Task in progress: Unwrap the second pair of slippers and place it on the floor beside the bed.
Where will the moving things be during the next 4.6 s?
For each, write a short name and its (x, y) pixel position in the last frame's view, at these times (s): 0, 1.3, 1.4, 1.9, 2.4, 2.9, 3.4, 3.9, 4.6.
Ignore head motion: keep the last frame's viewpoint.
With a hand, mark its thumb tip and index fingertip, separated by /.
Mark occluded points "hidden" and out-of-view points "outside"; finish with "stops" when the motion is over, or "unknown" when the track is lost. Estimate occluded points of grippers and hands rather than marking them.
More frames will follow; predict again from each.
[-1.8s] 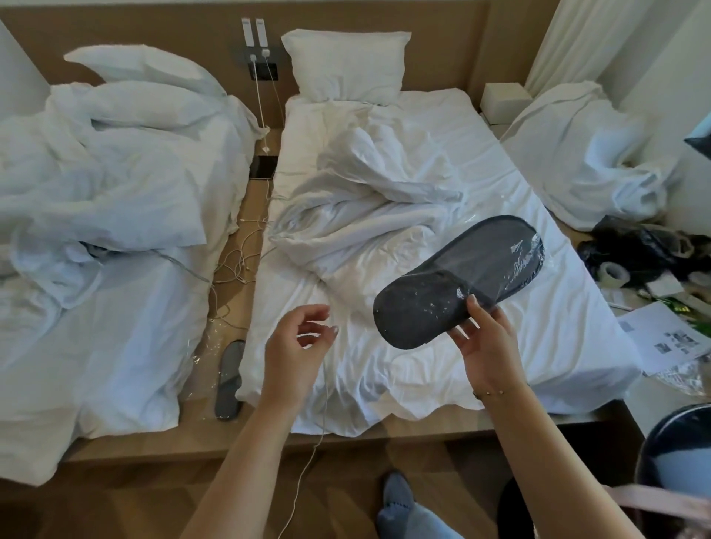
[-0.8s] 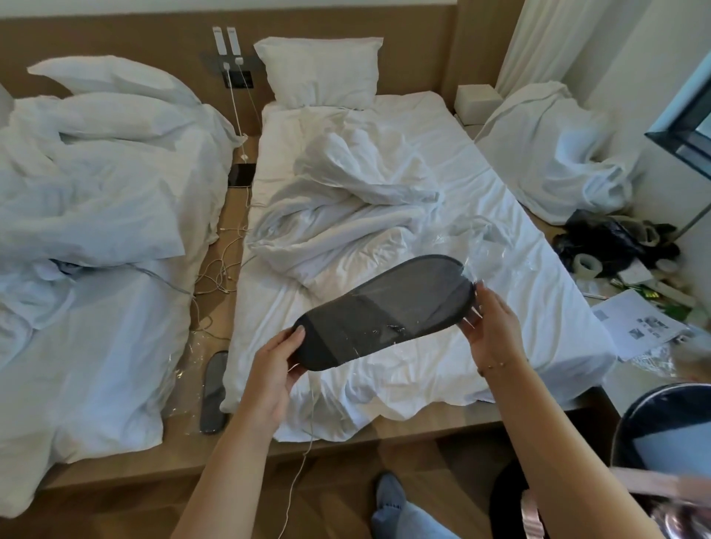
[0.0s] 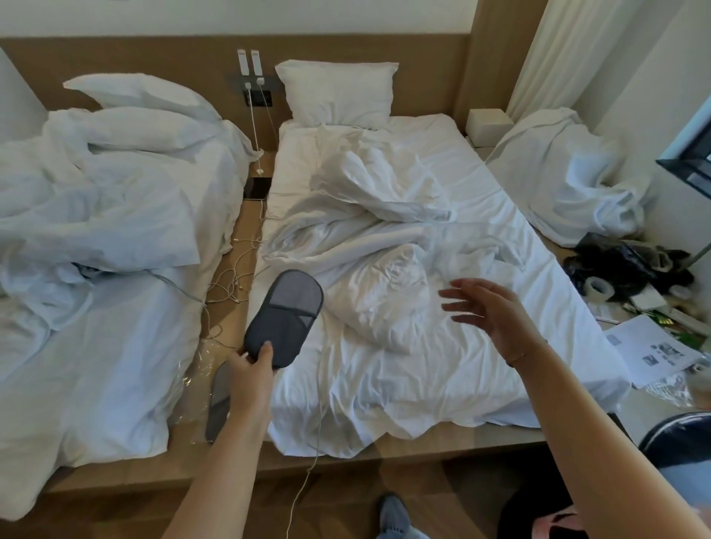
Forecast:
grey two-tone slipper: (284, 318) (204, 324) (186, 324) (140, 330) (128, 354) (132, 355) (160, 346) (153, 403) (277, 468)
clear plastic wrapper: hidden (276, 390) (268, 383) (224, 348) (210, 374) (210, 373) (210, 367) stops
left hand: (269, 343)/(253, 341) (176, 340)/(183, 328) (163, 340)/(167, 328) (127, 349)/(125, 339) (119, 373)/(115, 365) (123, 377)/(113, 368) (131, 381)/(123, 373) (106, 408)/(118, 397) (217, 433)/(242, 427)
right hand: (466, 286)/(450, 286) (291, 310)/(290, 308) (283, 302)/(281, 300) (236, 319)/(236, 317) (220, 347)/(217, 345) (211, 347)/(224, 346) (186, 331)/(195, 335) (181, 373)/(190, 366) (305, 418)/(305, 410)

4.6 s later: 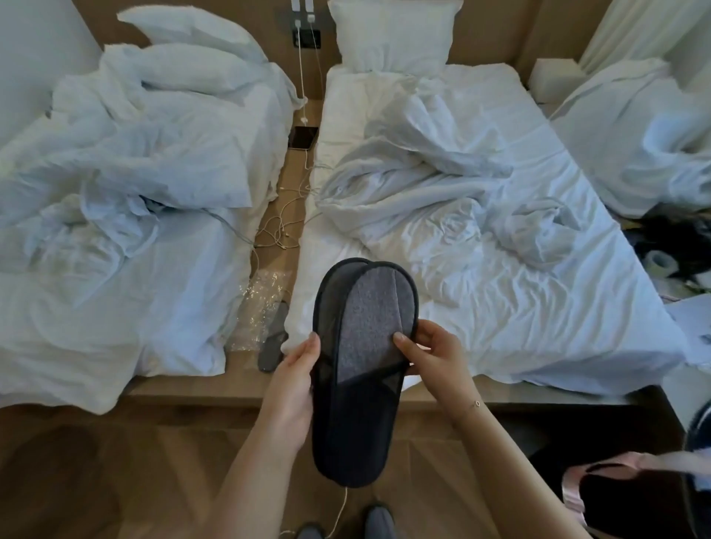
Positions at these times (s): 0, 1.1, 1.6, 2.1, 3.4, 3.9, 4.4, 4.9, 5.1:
grey two-tone slipper: (372, 372) (337, 330) (160, 385) outside (105, 467) (133, 475) (132, 480) stops
grey two-tone slipper: (329, 345) (340, 380) (261, 418) (34, 397) (173, 468) (190, 462) stops
left hand: (321, 336)/(340, 334) (295, 366)/(290, 349) (207, 374)/(200, 367) outside (120, 483)/(118, 480) (146, 486)/(136, 477) (167, 484)/(169, 464) (176, 472)/(169, 459) (185, 470)/(170, 456)
right hand: (396, 334)/(394, 328) (354, 356)/(363, 324) (254, 385)/(240, 351) (53, 401)/(124, 379) (182, 464)/(181, 463) (195, 463)/(201, 456) (187, 487)/(189, 459) (199, 469)/(204, 452) (198, 478)/(202, 460)

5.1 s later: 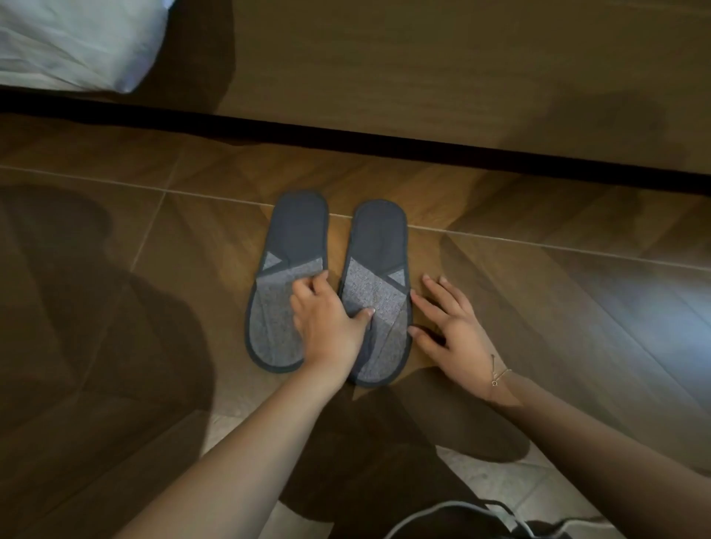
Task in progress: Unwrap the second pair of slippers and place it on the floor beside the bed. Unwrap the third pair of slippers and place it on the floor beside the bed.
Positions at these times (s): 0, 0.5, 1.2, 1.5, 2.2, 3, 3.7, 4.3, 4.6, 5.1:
grey two-tone slipper: (289, 280) (289, 280) (306, 278) (318, 292) (324, 291) (336, 293) stops
grey two-tone slipper: (374, 291) (371, 291) (222, 282) (237, 277) (261, 275) (254, 268) (254, 241) stops
left hand: (371, 305)/(325, 270) (373, 288)/(344, 270) (216, 283)/(205, 260) (230, 299)/(230, 266) (260, 309)/(264, 273) (249, 299)/(244, 256) unknown
right hand: (411, 330)/(411, 288) (405, 335)/(404, 291) (310, 328)/(302, 272) (337, 342)/(325, 285) (324, 348)/(326, 292) (348, 306)/(353, 269) unknown

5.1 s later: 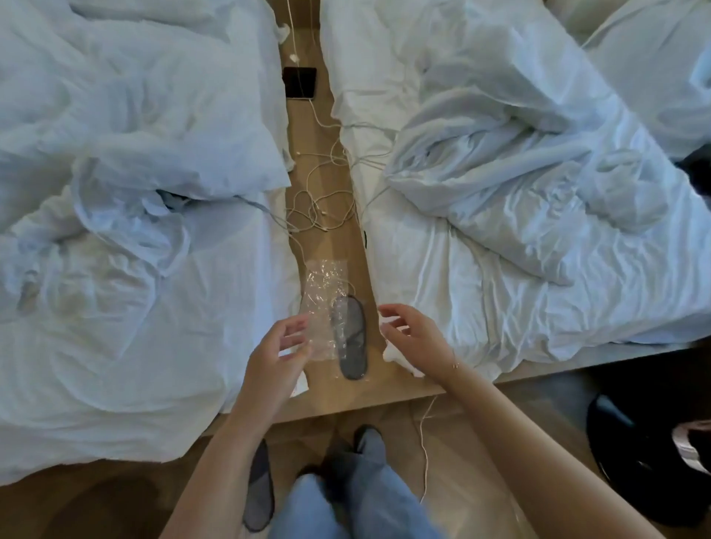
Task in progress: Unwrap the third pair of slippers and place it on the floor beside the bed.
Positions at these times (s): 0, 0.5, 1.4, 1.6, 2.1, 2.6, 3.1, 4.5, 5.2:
grey two-tone slipper: (350, 336) (350, 336) (352, 331) (356, 316) (373, 279) (377, 247) (340, 233) (271, 271) (274, 288)
clear plastic wrapper: (350, 338) (350, 338) (351, 333) (355, 318) (368, 283) (377, 245) (350, 238) (333, 293) (332, 327)
left hand: (313, 338)/(313, 316) (312, 324)/(313, 311) (314, 318)/(315, 309) (320, 314)/(322, 304) (327, 251)/(329, 236) (317, 168)/(322, 154) (249, 160)/(254, 161) (278, 305)/(269, 296) (281, 322)/(269, 311)
right hand: (382, 322)/(379, 306) (363, 334)/(363, 327) (353, 337)/(362, 336) (360, 318)/(367, 315) (387, 291)/(392, 270) (418, 266)/(407, 236) (408, 261)/(401, 241) (345, 309)/(347, 308) (333, 305)/(349, 299)

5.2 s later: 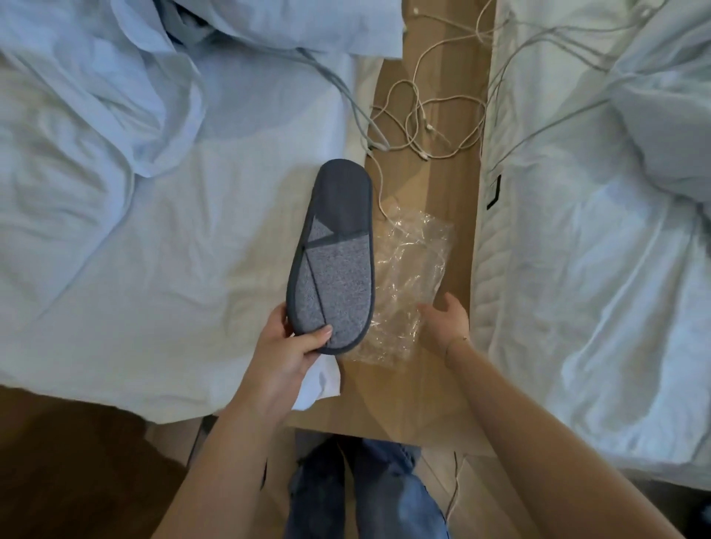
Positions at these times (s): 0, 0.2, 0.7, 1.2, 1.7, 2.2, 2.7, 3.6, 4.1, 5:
grey two-tone slipper: (332, 257) (354, 247) hidden hidden hidden hidden hidden hidden outside (546, 493)
grey two-tone slipper: hidden hidden hidden hidden hidden hidden hidden outside outside (506, 496)
left hand: (330, 331)/(313, 297) (351, 338)/(330, 296) unknown
right hand: (419, 300)/(445, 292) (438, 292)/(433, 280) unknown

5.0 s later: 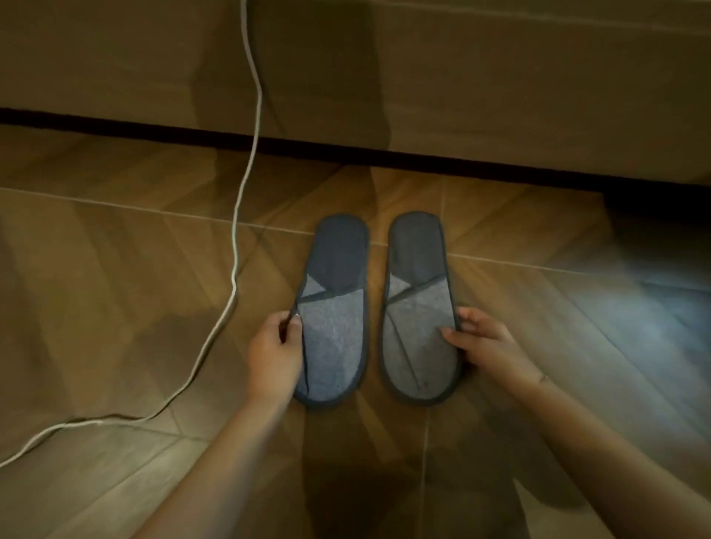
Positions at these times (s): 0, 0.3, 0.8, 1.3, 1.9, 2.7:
grey two-tone slipper: (420, 307) (413, 307) (407, 310) (377, 323) (373, 325) (370, 319)
grey two-tone slipper: (332, 309) (333, 311) (323, 307) (305, 308) (305, 307) (300, 301)
left hand: (295, 315)/(296, 312) (303, 332)/(295, 303) (343, 351)/(342, 307) (319, 341)/(321, 301) (300, 349)/(295, 308) (299, 373)/(295, 333)
right hand: (441, 332)/(438, 317) (429, 334)/(443, 316) (398, 361)/(402, 305) (366, 372)/(373, 318) (366, 382)/(378, 325) (358, 396)/(366, 339)

